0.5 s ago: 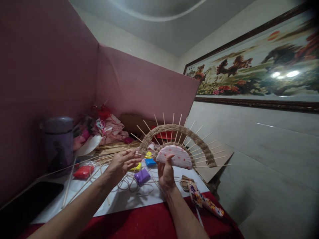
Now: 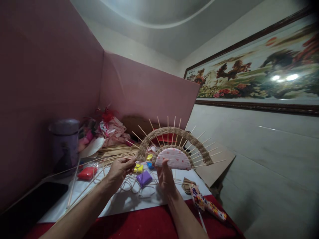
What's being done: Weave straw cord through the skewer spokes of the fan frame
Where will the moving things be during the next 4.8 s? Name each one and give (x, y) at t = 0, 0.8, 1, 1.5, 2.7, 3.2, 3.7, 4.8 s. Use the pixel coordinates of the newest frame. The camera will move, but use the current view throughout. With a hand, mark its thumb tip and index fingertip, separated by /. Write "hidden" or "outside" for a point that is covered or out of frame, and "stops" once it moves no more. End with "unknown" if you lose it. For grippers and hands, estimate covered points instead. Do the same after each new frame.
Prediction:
woven fan frame with skewer spokes: (172, 150) (170, 146) (166, 150) (167, 151) (167, 151) (164, 150) (162, 150) (165, 151)
straw cord: (130, 183) (127, 182) (127, 182) (128, 183) (118, 182) (110, 182) (108, 180) (103, 179)
left hand: (138, 159)/(135, 163) (138, 159)/(135, 165) (137, 160)/(135, 163) (138, 162)/(136, 163) (130, 158)/(129, 159) (129, 155)/(126, 159) (136, 160)/(130, 165) (141, 168)/(139, 162)
right hand: (167, 158)/(157, 157) (163, 150)/(157, 151) (163, 152)/(156, 155) (163, 154)/(158, 156) (164, 153)/(160, 158) (162, 154)/(161, 159) (160, 155)/(159, 160) (165, 153)/(159, 159)

